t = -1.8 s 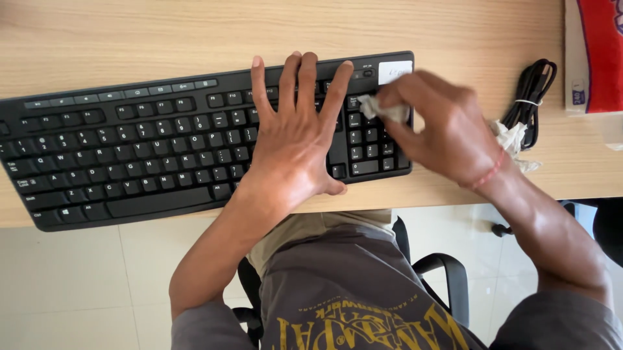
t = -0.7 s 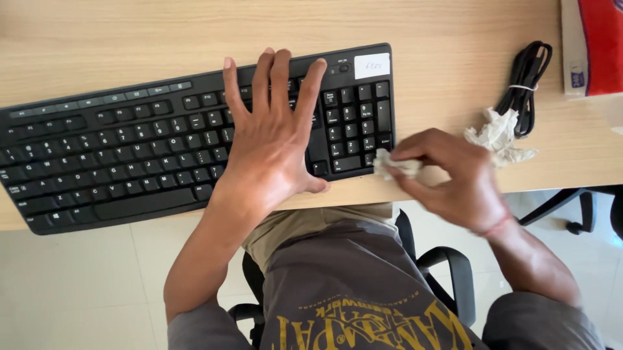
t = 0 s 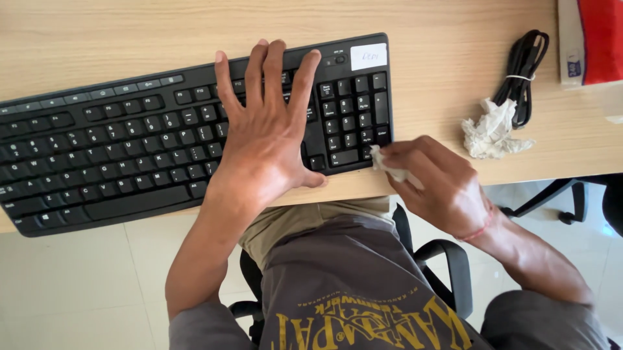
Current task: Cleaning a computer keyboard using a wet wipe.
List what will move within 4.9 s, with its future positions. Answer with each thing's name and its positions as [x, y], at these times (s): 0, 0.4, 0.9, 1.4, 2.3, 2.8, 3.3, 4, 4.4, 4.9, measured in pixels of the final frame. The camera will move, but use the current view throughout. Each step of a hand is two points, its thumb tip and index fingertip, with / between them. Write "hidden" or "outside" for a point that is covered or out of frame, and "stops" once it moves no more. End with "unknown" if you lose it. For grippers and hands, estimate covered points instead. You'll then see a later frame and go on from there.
crumpled white wet wipe: [391, 166] [362, 164] [376, 151] [432, 127] [375, 120] [374, 88] [413, 64] [385, 84] [389, 158] [369, 91]
right hand: [390, 172]/[389, 158] [366, 170]/[361, 161] [385, 154]/[374, 134] [426, 135]/[435, 108] [376, 122]/[381, 112] [377, 92]/[381, 67] [422, 58]/[423, 26] [378, 80]/[379, 72] [386, 163]/[385, 152] [375, 86]/[371, 79]

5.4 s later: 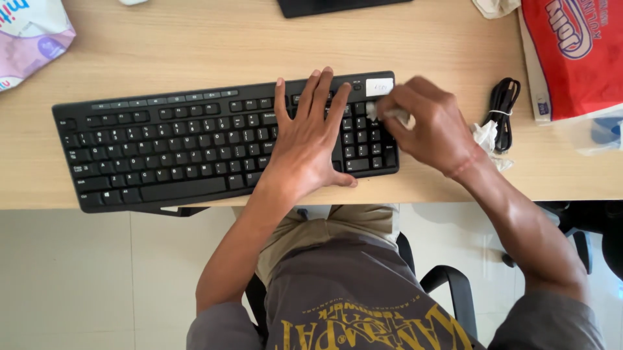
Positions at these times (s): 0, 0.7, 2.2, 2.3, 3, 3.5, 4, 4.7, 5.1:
crumpled white wet wipe: [386, 113] [375, 96] [354, 118] [351, 119] [366, 102] [364, 99] [356, 151] [316, 198] [295, 212]
left hand: [352, 191]/[344, 83] [351, 190]/[347, 90] [353, 189]/[338, 78] [353, 189]/[337, 77] [354, 191]/[327, 72] [355, 196]/[329, 75] [348, 190]/[326, 137] [305, 216]/[303, 209] [291, 218]/[285, 207]
right hand: [387, 113]/[382, 110] [379, 93]/[376, 91] [354, 126]/[348, 107] [350, 127]/[346, 106] [369, 102]/[360, 86] [365, 103]/[358, 90] [377, 141]/[365, 118] [331, 207]/[328, 192] [314, 205]/[302, 199]

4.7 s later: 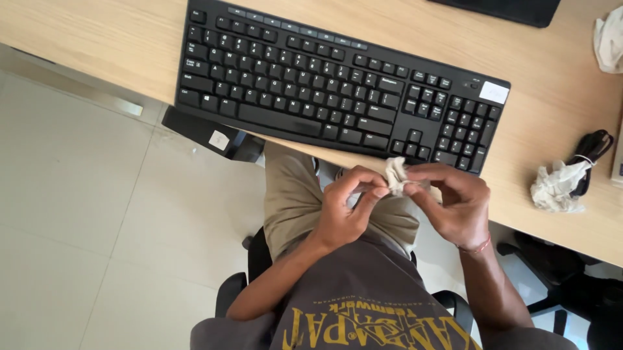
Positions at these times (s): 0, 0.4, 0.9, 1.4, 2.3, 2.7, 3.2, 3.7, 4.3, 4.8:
crumpled white wet wipe: [398, 177] [373, 184] [368, 134] [338, 125] [331, 111] [330, 106] [329, 123] [342, 94] [347, 95] [346, 90]
left hand: [384, 190]/[382, 183] [368, 189]/[364, 177] [332, 160]/[310, 139] [355, 148]/[312, 93] [357, 155]/[309, 80] [358, 152]/[305, 80] [357, 155]/[308, 79] [361, 150]/[306, 78] [362, 154]/[313, 77] [363, 152]/[312, 77]
right hand: [409, 190]/[410, 175] [395, 183]/[388, 173] [372, 139]/[370, 125] [334, 126]/[332, 117] [339, 117]/[337, 109] [338, 111]/[332, 98] [344, 129]/[327, 118] [349, 97]/[344, 86] [351, 104]/[341, 86] [350, 97]/[340, 75]

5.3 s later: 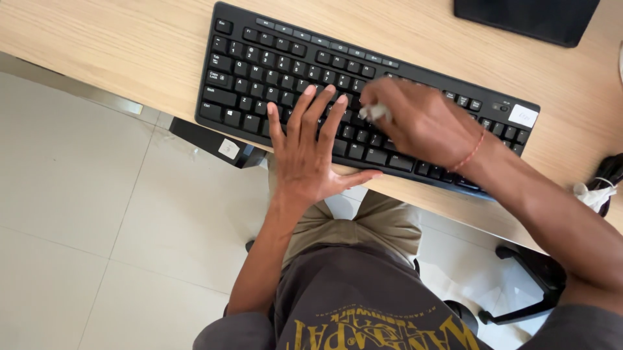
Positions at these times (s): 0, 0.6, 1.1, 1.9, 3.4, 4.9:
crumpled white wet wipe: [374, 113] [375, 110] [415, 97] [383, 102] [416, 114] [379, 137]
left hand: [382, 174]/[340, 99] [382, 172]/[340, 99] [388, 172]/[352, 101] [401, 169]/[362, 101] [400, 178]/[361, 104] [398, 175]/[359, 106]
right hand: [377, 119]/[371, 97] [379, 118]/[373, 97] [405, 104]/[420, 77] [390, 112]/[380, 90] [425, 120]/[429, 107] [394, 133]/[371, 125]

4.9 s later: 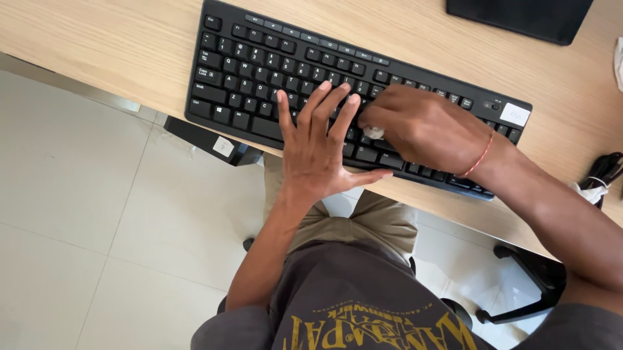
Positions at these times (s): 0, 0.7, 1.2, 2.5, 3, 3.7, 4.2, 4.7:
crumpled white wet wipe: [374, 131] [374, 125] [387, 142] [385, 134] [382, 128] [395, 117] [388, 145] [387, 122]
right hand: [390, 128]/[366, 120] [389, 121]/[369, 118] [401, 142]/[378, 138] [399, 140]/[376, 129] [403, 153]/[376, 132] [404, 124]/[391, 106] [393, 152]/[388, 143] [396, 131]/[389, 114]

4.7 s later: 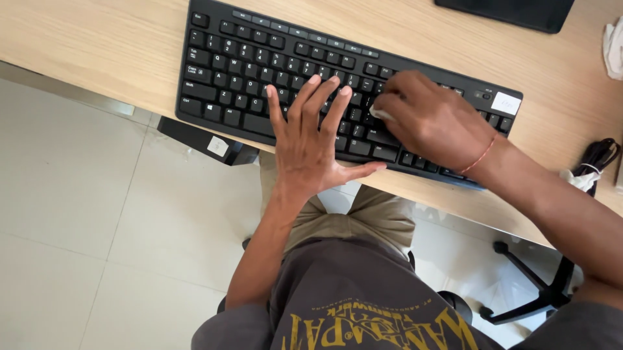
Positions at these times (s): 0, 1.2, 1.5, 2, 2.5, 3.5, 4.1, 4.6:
crumpled white wet wipe: [380, 113] [378, 113] [380, 113] [407, 110] [379, 113] [380, 119] [379, 127] [377, 121]
right hand: [389, 122]/[381, 104] [388, 122]/[380, 109] [391, 127]/[369, 96] [421, 104]/[403, 99] [394, 129]/[383, 117] [391, 129]/[372, 107] [387, 138]/[367, 113] [385, 133]/[361, 100]

